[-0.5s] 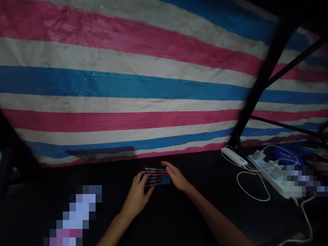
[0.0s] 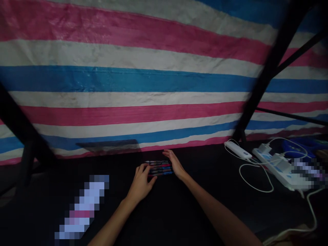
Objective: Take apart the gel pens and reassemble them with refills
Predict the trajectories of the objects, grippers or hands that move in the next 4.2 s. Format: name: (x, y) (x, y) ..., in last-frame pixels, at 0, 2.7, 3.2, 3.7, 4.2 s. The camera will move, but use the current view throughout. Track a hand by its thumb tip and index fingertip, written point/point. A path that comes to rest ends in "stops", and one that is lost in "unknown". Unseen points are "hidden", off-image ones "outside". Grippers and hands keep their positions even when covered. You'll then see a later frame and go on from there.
left hand: (154, 176)/(155, 169) (148, 175)/(149, 175) (148, 179)/(150, 178) (149, 177)/(151, 177) (149, 176)/(151, 176)
right hand: (171, 153)/(165, 151) (182, 194)/(177, 179) (176, 190)/(172, 187) (174, 165)/(173, 168) (175, 174)/(174, 172)

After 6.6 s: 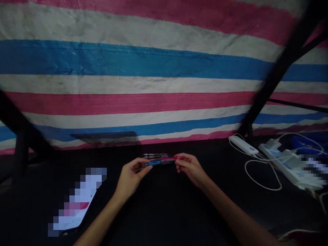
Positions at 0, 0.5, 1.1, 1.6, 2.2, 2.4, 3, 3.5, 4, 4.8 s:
gel pen with blue grip and red clicker: (162, 161) (162, 161) (162, 173) (167, 174) (164, 166) (163, 166) (162, 163) (162, 165) (164, 162) (164, 157)
left hand: (152, 167)/(150, 163) (150, 166)/(148, 162) (156, 174)/(153, 172) (158, 179)/(154, 181) (152, 171)/(154, 168) (151, 170)/(153, 167) (151, 167)/(151, 164) (152, 168)/(151, 165) (152, 167)/(151, 166) (147, 162)/(146, 159)
right hand: (177, 162)/(175, 158) (176, 164)/(174, 160) (170, 171)/(169, 180) (172, 175)/(174, 180) (176, 162)/(173, 167) (175, 167)/(172, 164) (177, 161)/(175, 157) (175, 163)/(174, 167) (176, 164)/(177, 161) (184, 156)/(184, 151)

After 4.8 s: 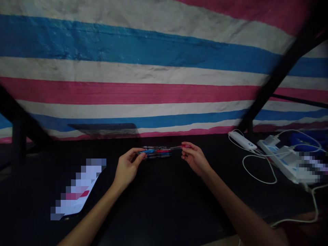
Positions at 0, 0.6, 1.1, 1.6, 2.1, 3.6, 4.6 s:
gel pen with blue grip and red clicker: (163, 150) (161, 157) (161, 158) (161, 158) (162, 156) (163, 162) (163, 158)
left hand: (146, 154)/(145, 151) (151, 161)/(151, 158) (150, 160)/(150, 157) (150, 159)/(150, 156) (150, 160)/(150, 157) (152, 163)/(152, 162) (152, 162)/(153, 158)
right hand: (183, 149)/(183, 144) (174, 157)/(173, 156) (174, 159)/(175, 151) (174, 153)/(175, 165) (171, 161)/(171, 154) (175, 158)/(176, 168) (177, 152)/(176, 161)

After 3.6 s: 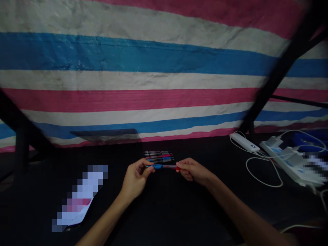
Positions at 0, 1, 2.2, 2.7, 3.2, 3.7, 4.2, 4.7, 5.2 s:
gel pen with blue grip and red clicker: (165, 167) (166, 162) (167, 167) (172, 165) (168, 167) (174, 165) (195, 163) (200, 165) (201, 164)
left hand: (154, 167)/(154, 166) (154, 167)/(155, 163) (161, 171)/(161, 181) (163, 172)/(164, 180) (162, 172)/(162, 180) (167, 175)/(168, 180) (157, 170)/(159, 166) (151, 168)/(153, 163) (151, 168)/(153, 164)
right hand: (177, 163)/(179, 172) (179, 156)/(178, 165) (174, 164)/(172, 163) (174, 161)/(174, 164) (174, 162)/(175, 166) (178, 157)/(174, 158) (203, 141)/(197, 150) (206, 143)/(206, 152) (205, 145)/(207, 154)

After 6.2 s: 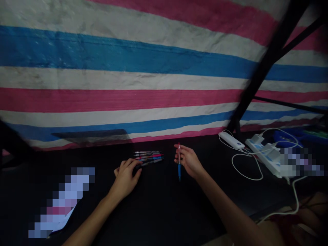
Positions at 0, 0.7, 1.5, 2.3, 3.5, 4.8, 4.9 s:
gel pen with gray grip: (151, 162) (149, 163) (153, 168) (155, 175) (149, 160) (151, 174) (149, 177)
left hand: (140, 169)/(143, 165) (141, 170)/(144, 168) (144, 168)/(144, 164) (159, 190)/(164, 183) (140, 164)/(140, 159) (144, 172)/(143, 171) (144, 171)/(140, 175)
right hand: (178, 148)/(176, 146) (178, 153)/(180, 153) (163, 165)/(160, 166) (160, 169)/(161, 153) (165, 162)/(164, 157) (158, 175)/(157, 185) (157, 177)/(156, 186)

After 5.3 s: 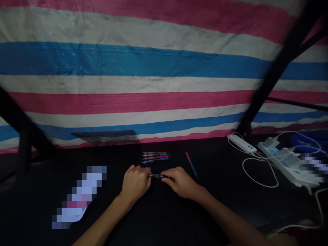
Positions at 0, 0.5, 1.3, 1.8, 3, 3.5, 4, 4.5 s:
gel pen with gray grip: (156, 176) (157, 173) (161, 162) (160, 160) (160, 160) stops
left hand: (150, 170)/(147, 176) (151, 174)/(148, 180) (148, 167)/(150, 164) (146, 163)/(147, 160) (149, 162)/(148, 160) (149, 162)/(149, 162) (148, 161)/(149, 163) (148, 160)/(148, 165)
right hand: (163, 180)/(160, 181) (167, 175)/(159, 172) (174, 159)/(171, 162) (175, 157)/(173, 160) (174, 160)/(173, 161) (175, 161)/(176, 157) (175, 160)/(175, 161) (177, 158)/(177, 151)

